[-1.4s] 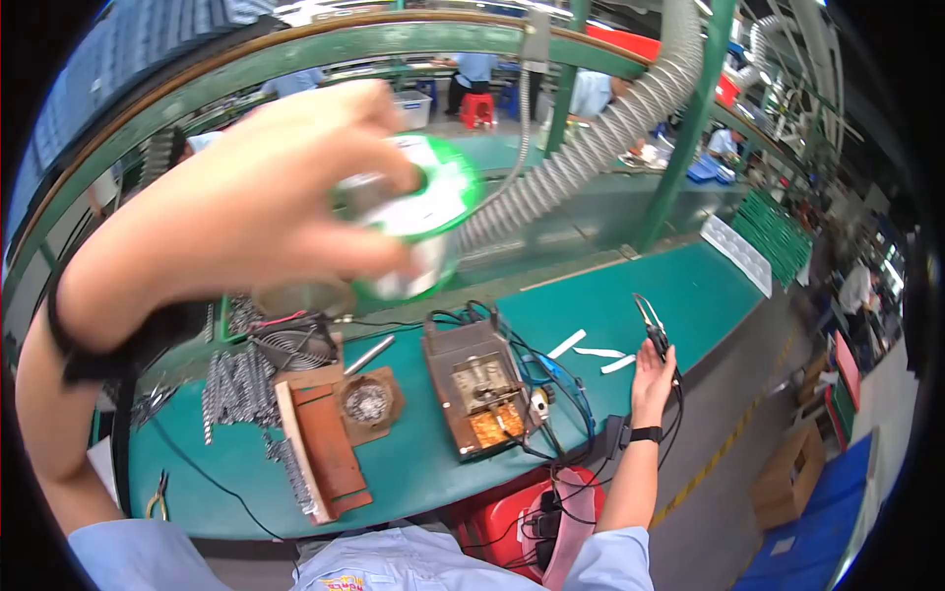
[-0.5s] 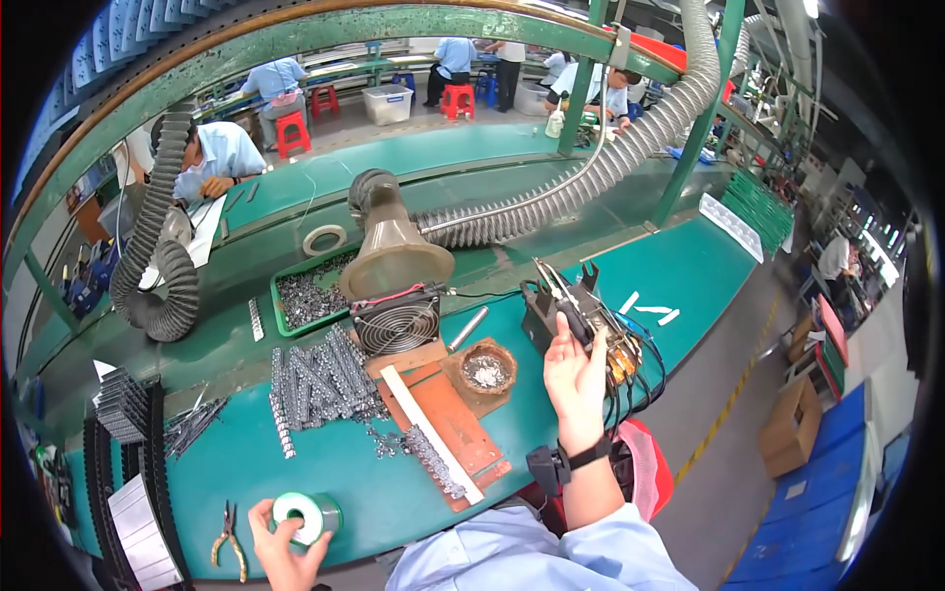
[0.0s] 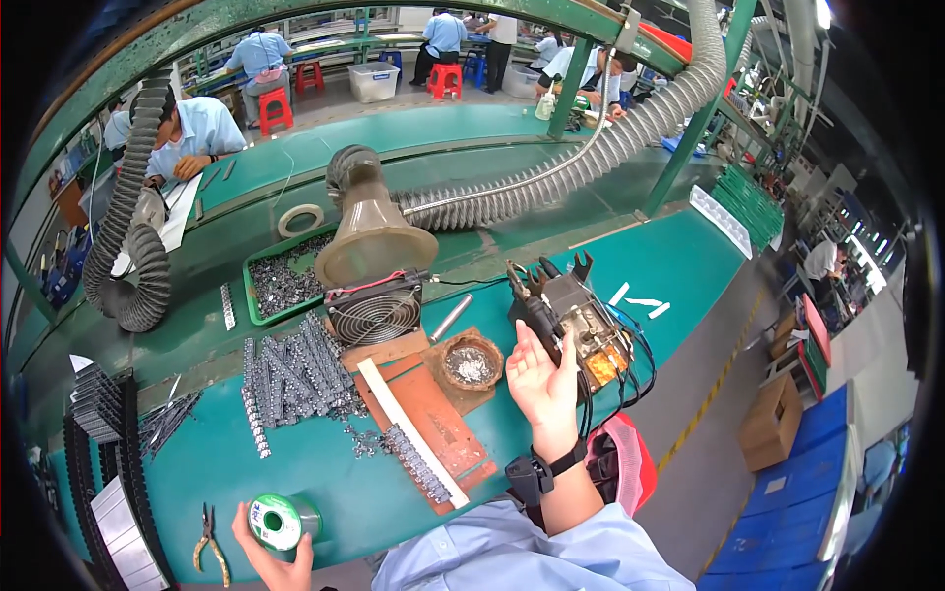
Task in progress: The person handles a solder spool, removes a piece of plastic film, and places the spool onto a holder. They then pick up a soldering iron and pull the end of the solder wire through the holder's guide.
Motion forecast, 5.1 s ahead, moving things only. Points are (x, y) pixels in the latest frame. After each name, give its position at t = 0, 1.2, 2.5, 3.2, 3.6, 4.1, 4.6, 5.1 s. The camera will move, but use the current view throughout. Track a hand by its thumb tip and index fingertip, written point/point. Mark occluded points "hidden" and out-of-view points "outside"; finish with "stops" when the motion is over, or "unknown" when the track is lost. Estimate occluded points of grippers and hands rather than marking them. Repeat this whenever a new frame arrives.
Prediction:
green solder wire spool: (283, 522) (389, 533) (435, 567) (431, 571) stops
left hand: (302, 534)/(257, 510) (420, 570)/(340, 497) (456, 559)/(397, 542) unknown
right hand: (567, 332)/(528, 324) (437, 514)/(385, 500) (418, 492)/(386, 540) (410, 500)/(391, 547) (401, 502)/(382, 548) (394, 503)/(406, 549) stops

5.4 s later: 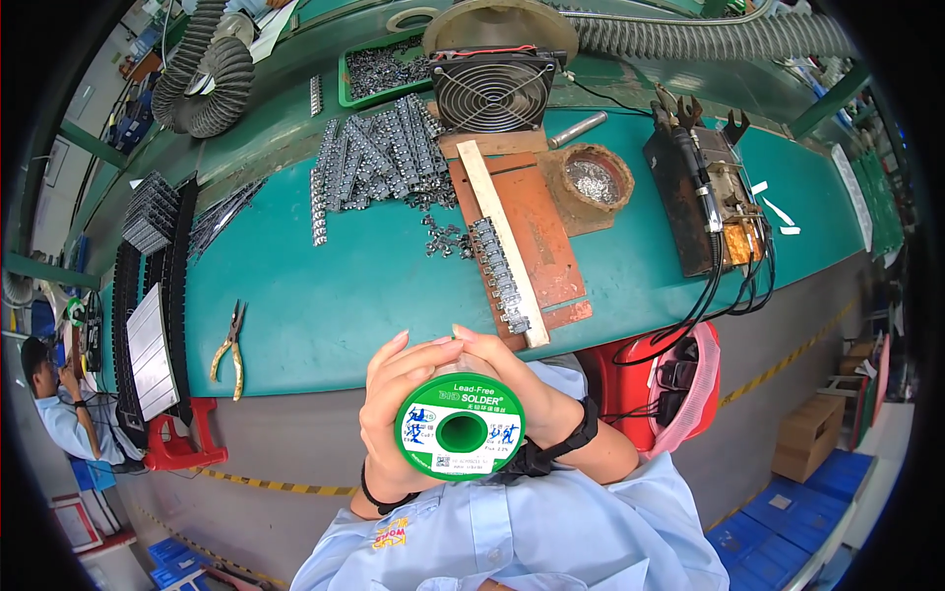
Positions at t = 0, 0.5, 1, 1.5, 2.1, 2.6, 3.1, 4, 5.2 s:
green solder wire spool: (461, 423) (460, 422) (468, 419) (471, 420) (472, 419) (464, 417) (450, 417) (419, 391) (407, 378)
right hand: (456, 317)/(449, 386) (457, 318)/(449, 388) (465, 314)/(424, 367) (474, 319)/(423, 365) (476, 317)/(431, 366) (460, 317)/(439, 377) (455, 318)/(448, 388) (441, 319)/(416, 355) (396, 398)/(395, 336)

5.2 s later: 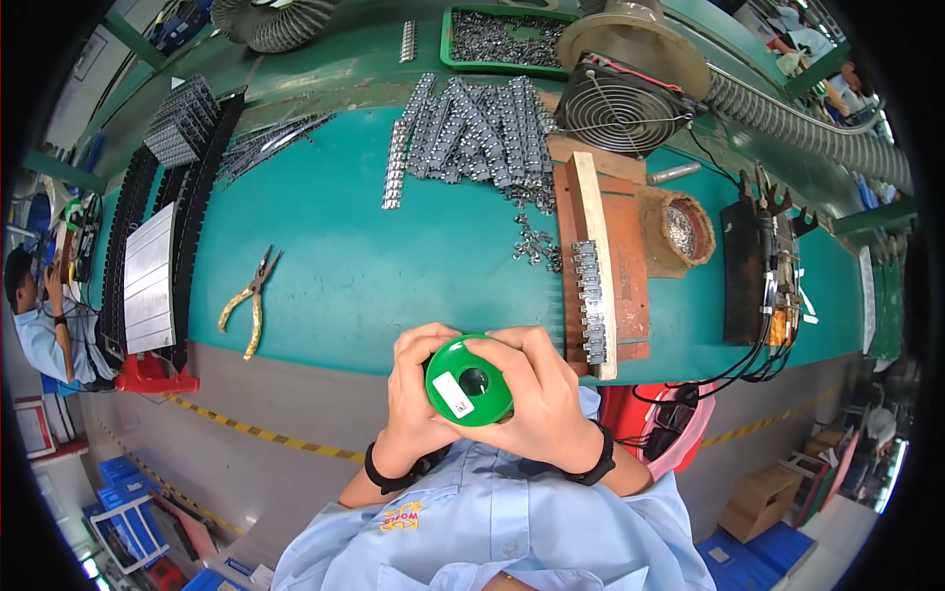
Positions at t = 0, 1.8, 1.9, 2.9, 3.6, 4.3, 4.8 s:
left hand: (492, 391)/(447, 339) (457, 407)/(442, 367) (458, 410)/(446, 369) (465, 414)/(433, 324) (407, 335)/(476, 316) (417, 332)/(476, 320) (412, 341)/(465, 315)
right hand: (453, 401)/(478, 341) (479, 412)/(500, 357) (478, 413)/(499, 359) (477, 411)/(503, 349) (469, 423)/(501, 360) (473, 449)/(502, 393) (476, 432)/(499, 378)

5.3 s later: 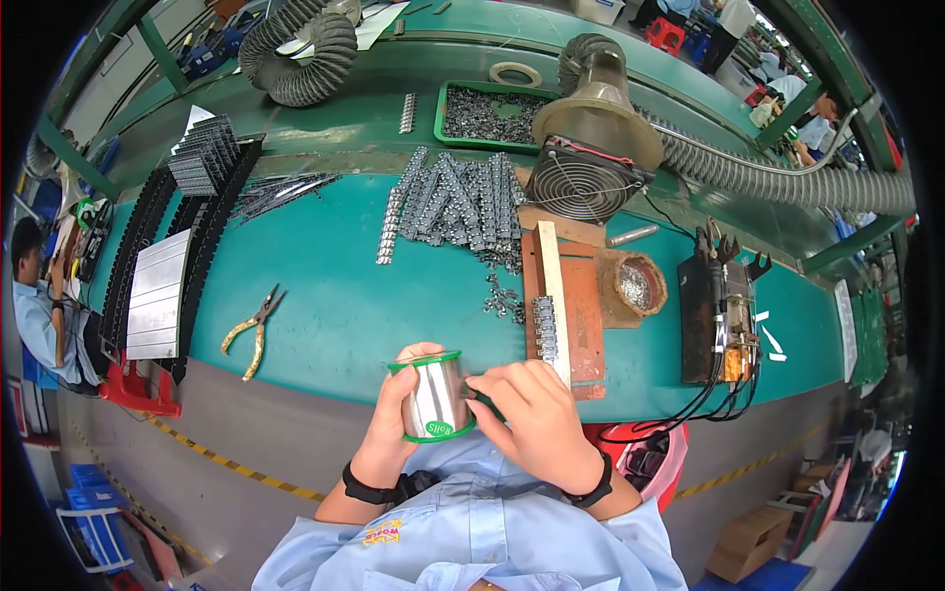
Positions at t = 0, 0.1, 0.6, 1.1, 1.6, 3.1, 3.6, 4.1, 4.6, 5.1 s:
green solder wire spool: (434, 396) (434, 396) (440, 402) (434, 408) (434, 404) (420, 402) (418, 402) (408, 391) (385, 403) (415, 409)
left hand: (405, 367)/(437, 348) (408, 367)/(437, 347) (426, 377)/(438, 354) (420, 381)/(442, 360) (421, 384)/(433, 358) (406, 373)/(427, 352) (402, 371)/(427, 353) (388, 364)/(425, 356) (405, 409)/(393, 355) (369, 360)/(428, 365)
right hand: (475, 411)/(479, 389) (483, 406)/(481, 386) (485, 416)/(494, 414) (479, 420)/(482, 416) (476, 418)/(485, 412) (462, 418)/(469, 410) (467, 417)/(475, 410) (448, 416)/(463, 395) (420, 417)/(448, 402) (452, 398)/(455, 394)

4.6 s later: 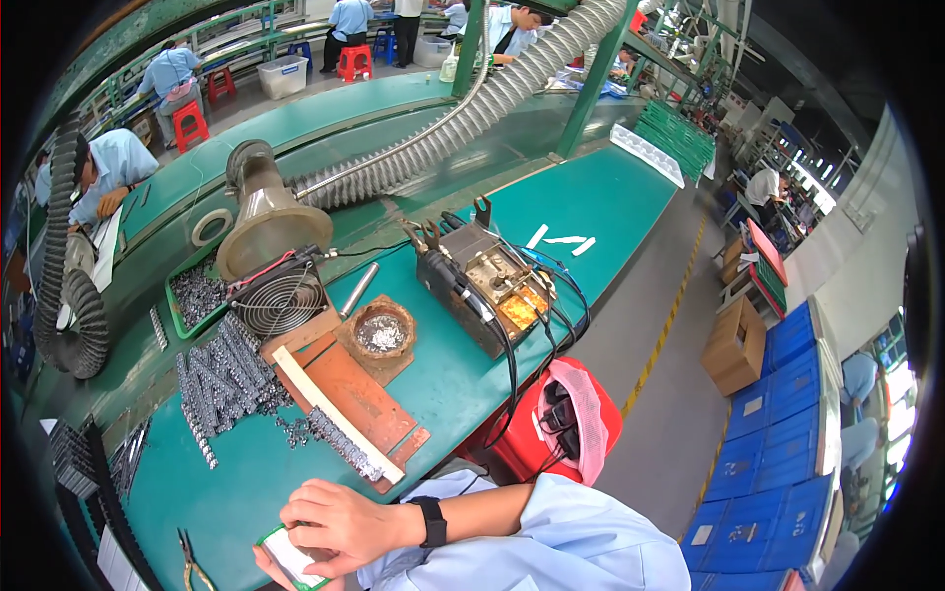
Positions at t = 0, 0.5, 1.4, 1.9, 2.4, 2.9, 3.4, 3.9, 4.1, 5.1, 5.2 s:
green solder wire spool: (292, 560) (316, 548) (325, 543) (332, 545) (331, 545) (333, 548) (333, 546) (329, 541) (325, 539) (303, 544) (303, 542)
left hand: (299, 557)/(273, 523) (260, 538)/(296, 513) (275, 531)/(316, 504) (287, 530)/(318, 504) (287, 530)/(319, 504) (286, 533)/(323, 508) (289, 532)/(325, 508) (287, 531)/(318, 508) (284, 532)/(314, 509) (258, 543)/(301, 495) (256, 542)/(298, 496)
right hand: (305, 557)/(307, 536) (316, 529)/(314, 525) (351, 560)/(334, 532) (364, 567)/(349, 531) (368, 575)/(356, 538) (371, 581)/(356, 539) (362, 548)/(352, 538) (347, 532)/(338, 529) (343, 529)/(334, 526) (369, 470)/(365, 468) (380, 461)/(377, 459)

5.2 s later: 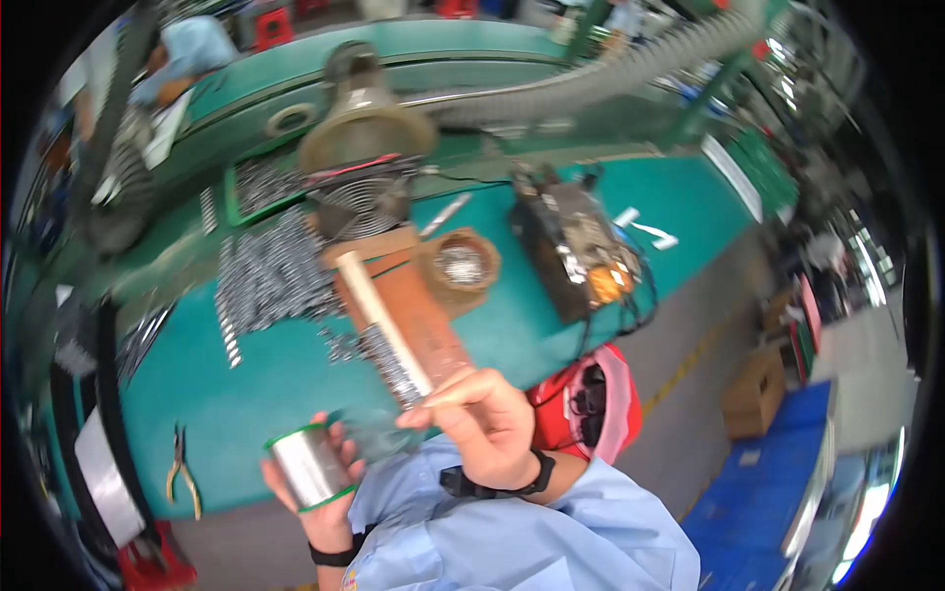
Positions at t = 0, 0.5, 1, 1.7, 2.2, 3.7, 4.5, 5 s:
green solder wire spool: (312, 467) (301, 466) (296, 464) (282, 438) (297, 431) hidden (289, 434) (291, 434)
clear plastic film: (376, 436) (422, 427) (603, 366) (729, 317) (675, 218) (646, 242) (643, 254) (649, 246)
left hand: (259, 457)/(320, 416) (252, 451)/(318, 413) (249, 448)/(311, 406) (241, 446)/(304, 412) (249, 461)/(307, 417) stops
right hand: (446, 403)/(442, 399) (504, 397)/(495, 392) (670, 353)/(659, 350) (778, 319)/(774, 319) (669, 225)/(672, 224) (651, 272)/(651, 252) (652, 278)/(650, 259) (655, 270)/(658, 252)

